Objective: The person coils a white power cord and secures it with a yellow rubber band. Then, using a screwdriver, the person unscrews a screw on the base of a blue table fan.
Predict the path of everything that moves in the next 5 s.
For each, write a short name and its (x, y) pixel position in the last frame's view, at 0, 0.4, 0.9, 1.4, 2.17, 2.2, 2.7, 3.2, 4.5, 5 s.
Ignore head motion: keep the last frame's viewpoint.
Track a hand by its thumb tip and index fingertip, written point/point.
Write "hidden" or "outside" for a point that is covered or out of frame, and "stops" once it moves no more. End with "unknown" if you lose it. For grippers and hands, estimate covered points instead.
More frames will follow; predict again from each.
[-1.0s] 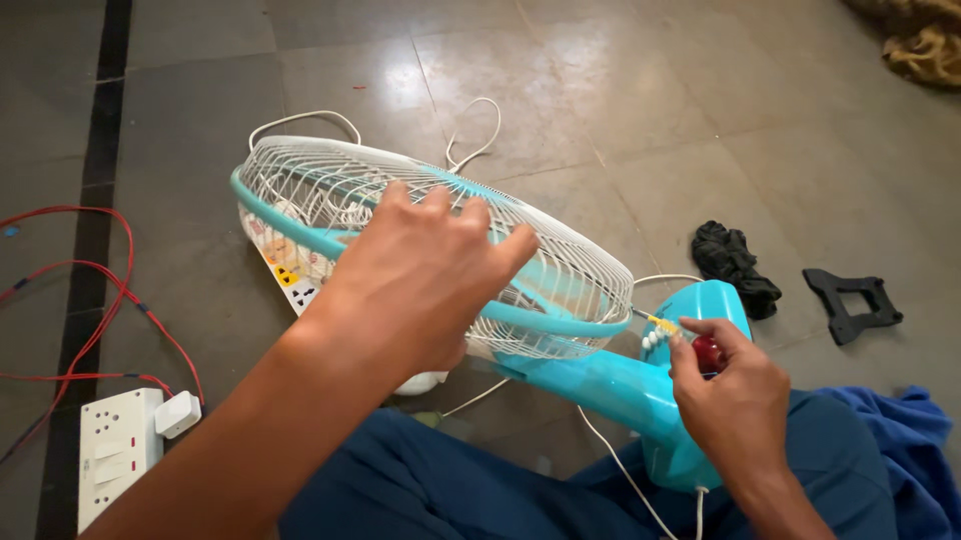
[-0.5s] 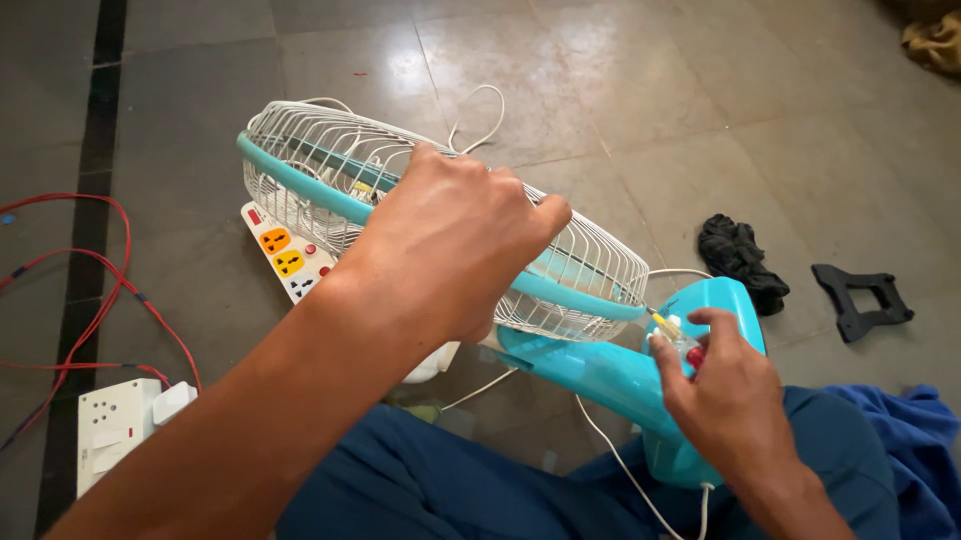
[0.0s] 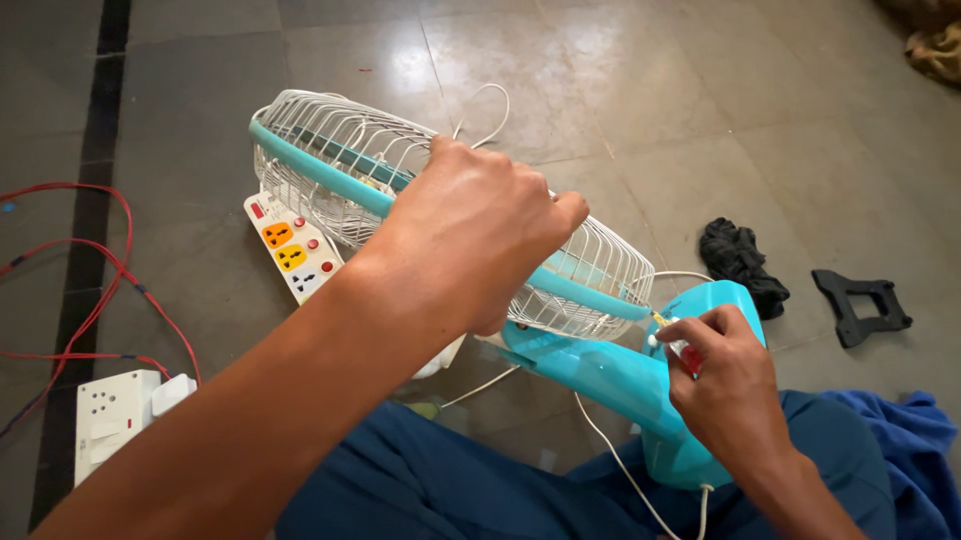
right hand: (672, 357)/(660, 336) (673, 330)/(702, 343) (667, 348)/(675, 323) (681, 351)/(683, 334) (660, 349)/(676, 323) (658, 348)/(678, 321) (666, 351)/(681, 333) (666, 348)/(691, 356) (663, 355)/(686, 349) (642, 356)/(672, 332)

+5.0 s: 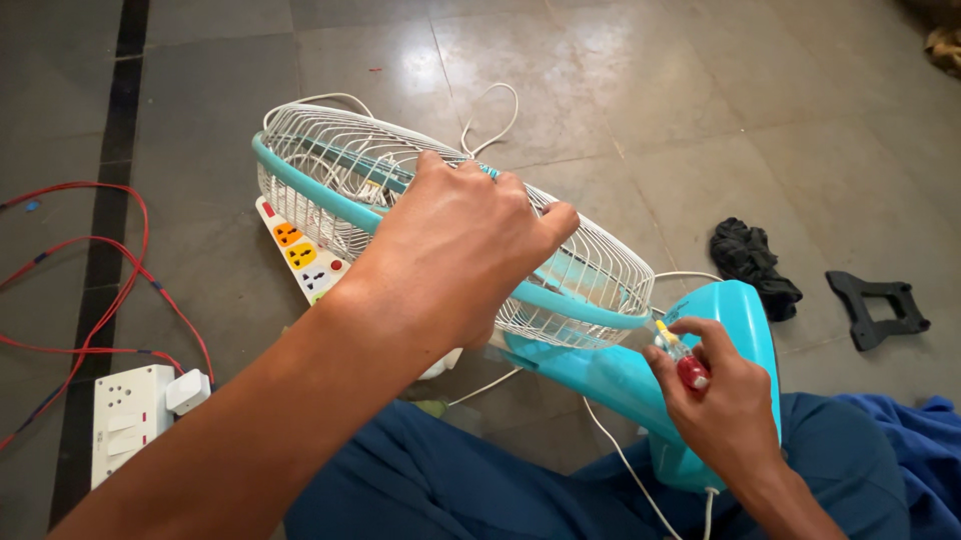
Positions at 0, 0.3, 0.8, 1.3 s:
right hand: (646, 354)/(677, 330) (648, 357)/(689, 331) (678, 352)/(692, 333) (694, 350)/(708, 336)

